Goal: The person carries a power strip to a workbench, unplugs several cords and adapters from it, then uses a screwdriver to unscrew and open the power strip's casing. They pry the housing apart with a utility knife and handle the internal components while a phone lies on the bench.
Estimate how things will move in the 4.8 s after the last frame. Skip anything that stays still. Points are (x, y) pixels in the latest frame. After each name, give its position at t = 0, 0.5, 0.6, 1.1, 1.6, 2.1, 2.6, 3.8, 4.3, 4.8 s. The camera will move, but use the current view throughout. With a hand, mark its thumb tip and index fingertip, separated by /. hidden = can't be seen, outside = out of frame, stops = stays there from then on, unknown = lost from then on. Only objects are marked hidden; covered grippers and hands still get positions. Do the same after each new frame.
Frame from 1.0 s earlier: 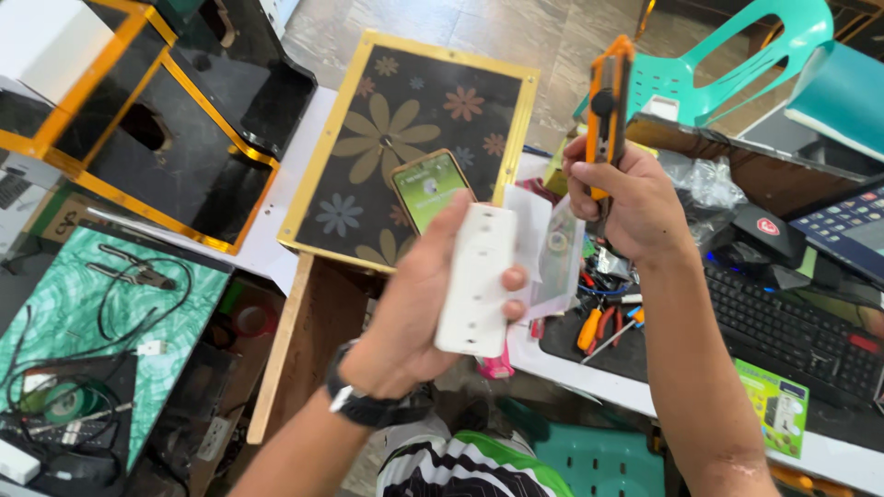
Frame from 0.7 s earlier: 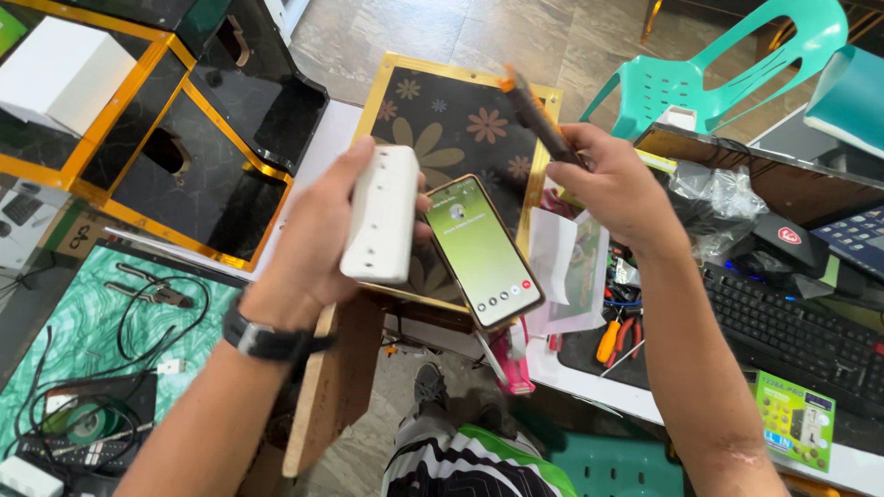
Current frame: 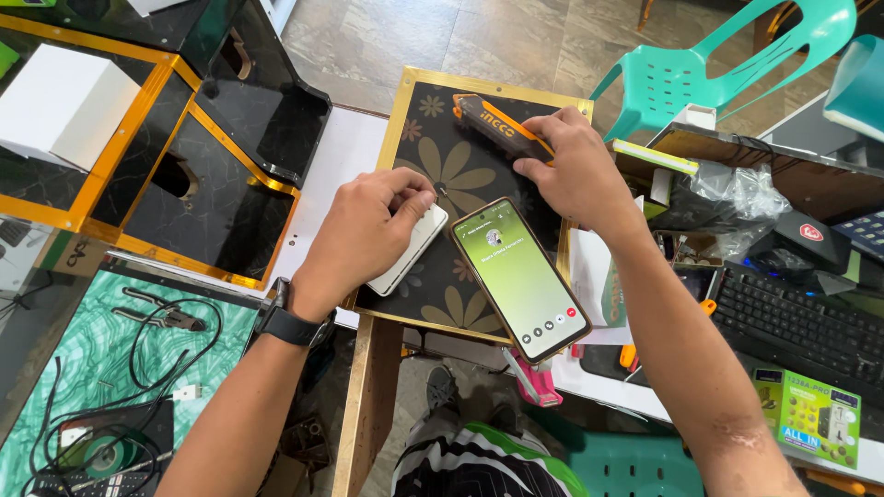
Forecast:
orange and black utility knife: (500, 128) (498, 129) (500, 129) (500, 129) (499, 131) (500, 129) (500, 132) (498, 130) (501, 129) (483, 115)
white power strip body with brass contacts: (413, 254) (410, 252) (405, 257) (405, 257) (405, 257) (405, 257) (405, 257) (405, 257) (405, 257) (403, 215)
flat white power strip cover: (403, 246) (403, 244) (414, 230) (418, 233) (420, 233) (420, 229) (399, 245) (429, 149) (416, 162) (416, 162)
left hand: (428, 195)/(428, 192) (426, 212)/(417, 194) (433, 242)/(422, 194) (434, 248)/(432, 206) (437, 248)/(427, 207) (442, 245)/(424, 203) (423, 213)/(412, 196) (449, 126)/(438, 117) (419, 216)/(397, 187) (390, 236)/(388, 194)
right hand: (520, 167)/(528, 125) (517, 168)/(524, 127) (517, 169)/(524, 128) (517, 168)/(528, 129) (516, 170)/(527, 131) (517, 169)/(528, 129) (517, 168)/(528, 129) (516, 169)/(527, 130) (517, 163)/(531, 121) (497, 171)/(490, 148)

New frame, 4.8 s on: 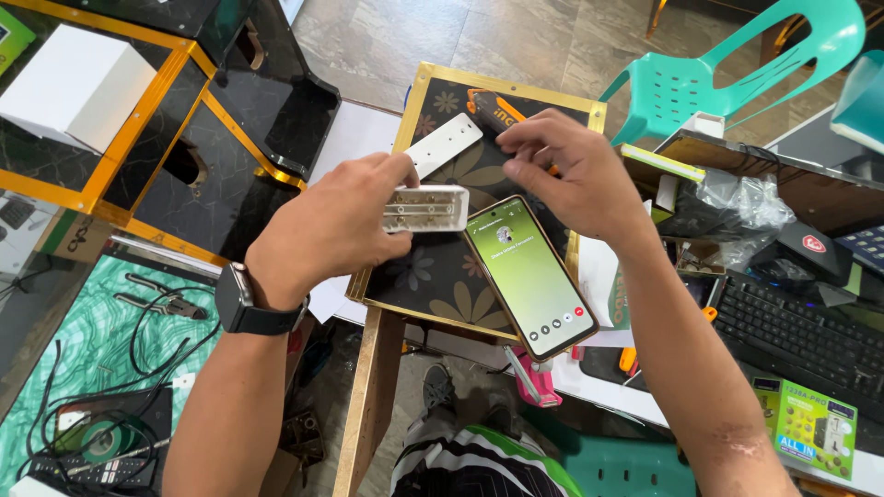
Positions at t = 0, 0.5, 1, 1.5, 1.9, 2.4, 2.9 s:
orange and black utility knife: (506, 120) (506, 120) (506, 120) (506, 120) (506, 120) (519, 126) (641, 86)
white power strip body with brass contacts: (418, 208) (467, 144) (468, 155) (465, 138) (459, 136) (450, 138) (449, 131)
left hand: (404, 229)/(404, 187) (449, 172)/(460, 122) (445, 171)/(467, 130) (451, 143)/(444, 108) (436, 122)/(435, 107) (419, 111)/(421, 102) (421, 111)/(416, 107)
right hand: (511, 169)/(506, 146) (508, 150)/(498, 115) (512, 160)/(503, 136) (517, 136)/(517, 111) (517, 138)/(516, 118) (524, 160)/(537, 118) (563, 109)/(603, 80)

